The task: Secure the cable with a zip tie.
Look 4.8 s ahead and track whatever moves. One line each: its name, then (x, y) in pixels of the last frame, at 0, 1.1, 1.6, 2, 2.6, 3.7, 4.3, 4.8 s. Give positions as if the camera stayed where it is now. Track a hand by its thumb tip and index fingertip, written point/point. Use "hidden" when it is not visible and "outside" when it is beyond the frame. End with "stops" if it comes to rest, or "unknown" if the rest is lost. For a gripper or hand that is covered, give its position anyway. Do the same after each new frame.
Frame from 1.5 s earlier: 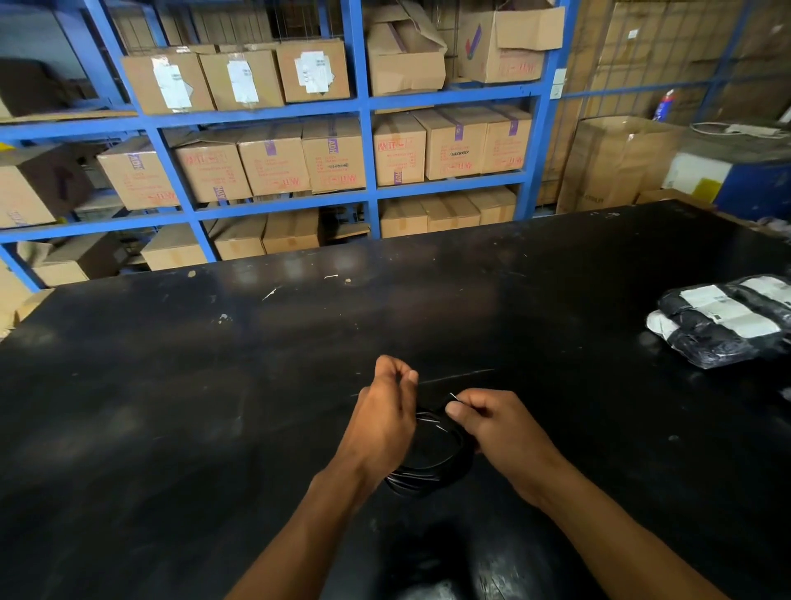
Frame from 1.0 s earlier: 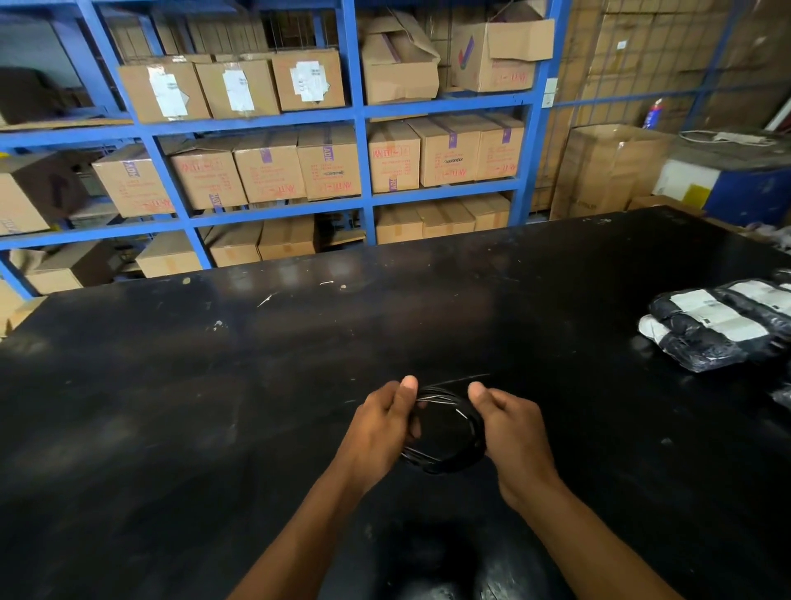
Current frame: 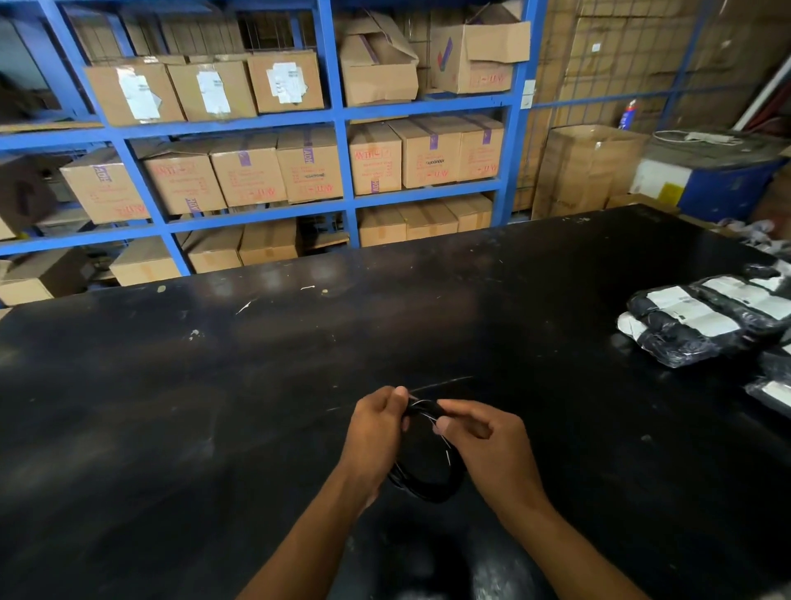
coiled black cable: (426, 450) (463, 454) (472, 465) (465, 466) (439, 452) (431, 444) (437, 439) (438, 442)
black cable tie strap: hidden hidden hidden (535, 461) (463, 432) (447, 411) (439, 396) (442, 397)
left hand: (402, 387)/(419, 416) (454, 400)/(457, 411) (460, 413)/(456, 425) (446, 416)/(447, 427) (419, 397)/(418, 410) (415, 386)/(416, 394) (418, 393)/(418, 402) (422, 396)/(422, 405)
right hand: (439, 423)/(437, 400) (516, 442)/(512, 440) (549, 512)/(528, 486) (531, 468)/(530, 465) (449, 440)/(449, 435) (437, 412)/(435, 410) (450, 392)/(438, 396) (450, 393)/(439, 399)

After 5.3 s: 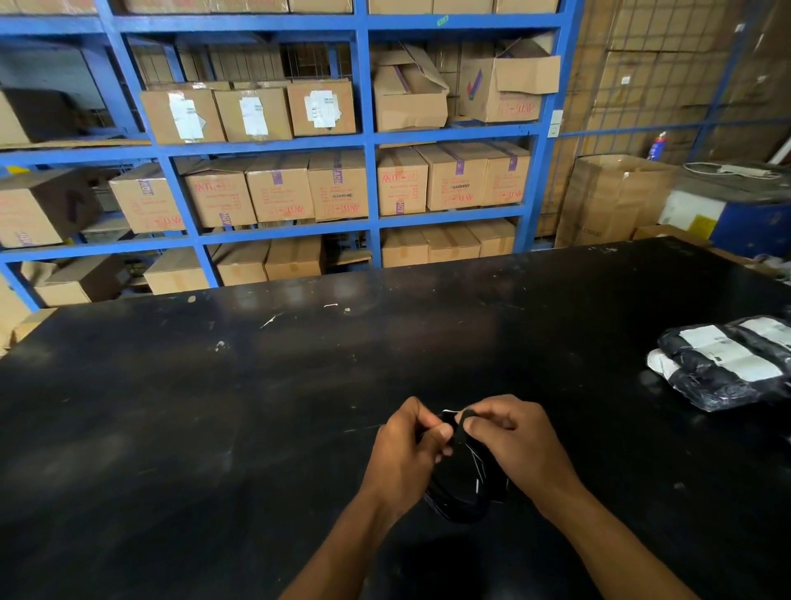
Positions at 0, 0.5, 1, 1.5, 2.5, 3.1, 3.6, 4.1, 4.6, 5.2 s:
coiled black cable: (460, 474) (461, 479) (457, 487) (450, 463) (459, 492) (459, 515) (444, 512) (318, 465) (314, 480) (351, 436)
black cable tie strap: (456, 424) (456, 422) (455, 418) (443, 404) (456, 424) (461, 448) (443, 449) (286, 422) (284, 449) (327, 425)
left hand: (445, 426)/(442, 433) (446, 430)/(444, 437) (444, 427)/(442, 434) (431, 409)/(431, 420) (444, 433)/(444, 440) (460, 460)/(456, 468) (430, 459)/(428, 460) (279, 441)/(278, 447) (288, 490)/(284, 470) (335, 455)/(331, 440)
right hand: (467, 421)/(457, 421) (470, 420)/(456, 424) (467, 416)/(454, 420) (462, 457)/(451, 433) (468, 420)/(464, 425) (465, 450)/(455, 444) (444, 428)/(454, 466) (356, 452)/(358, 466) (345, 477)/(345, 469) (367, 436)/(365, 419)

